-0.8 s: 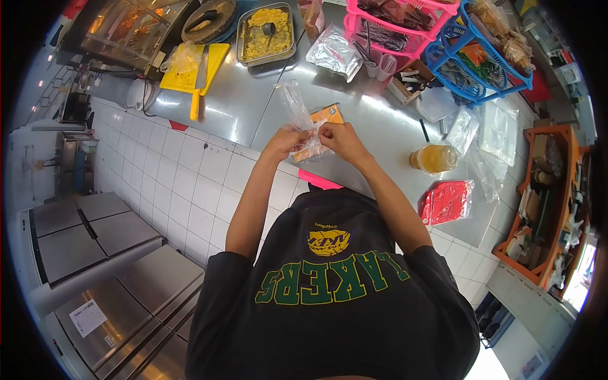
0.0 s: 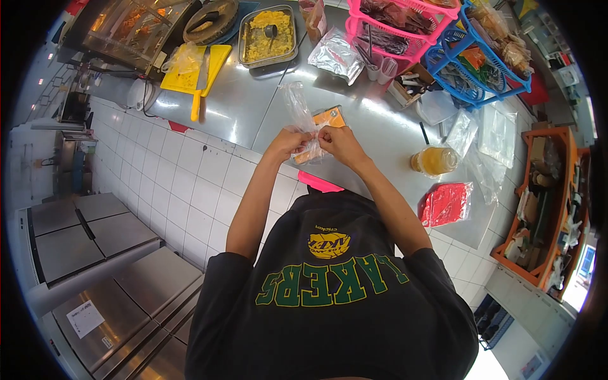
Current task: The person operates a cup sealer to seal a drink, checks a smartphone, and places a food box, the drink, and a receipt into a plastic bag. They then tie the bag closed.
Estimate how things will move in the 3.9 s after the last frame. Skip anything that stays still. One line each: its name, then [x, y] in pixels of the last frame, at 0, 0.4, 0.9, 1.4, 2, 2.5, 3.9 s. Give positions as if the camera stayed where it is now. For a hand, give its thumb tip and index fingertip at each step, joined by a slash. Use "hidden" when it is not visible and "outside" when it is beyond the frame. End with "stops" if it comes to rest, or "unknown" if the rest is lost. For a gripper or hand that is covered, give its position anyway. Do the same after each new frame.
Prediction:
orange food box in a clear plastic bag: [316, 133] [316, 133] [318, 133] [319, 135] [328, 132] stops
left hand: [315, 135]/[311, 137] [315, 135]/[311, 137] [316, 135]/[317, 138] [325, 144]/[319, 132] [319, 140]/[319, 129] [363, 174]/[356, 178] [433, 222]/[435, 217]
right hand: [321, 140]/[322, 138] [316, 139]/[318, 135] [318, 141]/[322, 137] [335, 141]/[340, 144] [345, 131]/[351, 130] [419, 251]/[409, 240] [478, 135]/[479, 127]

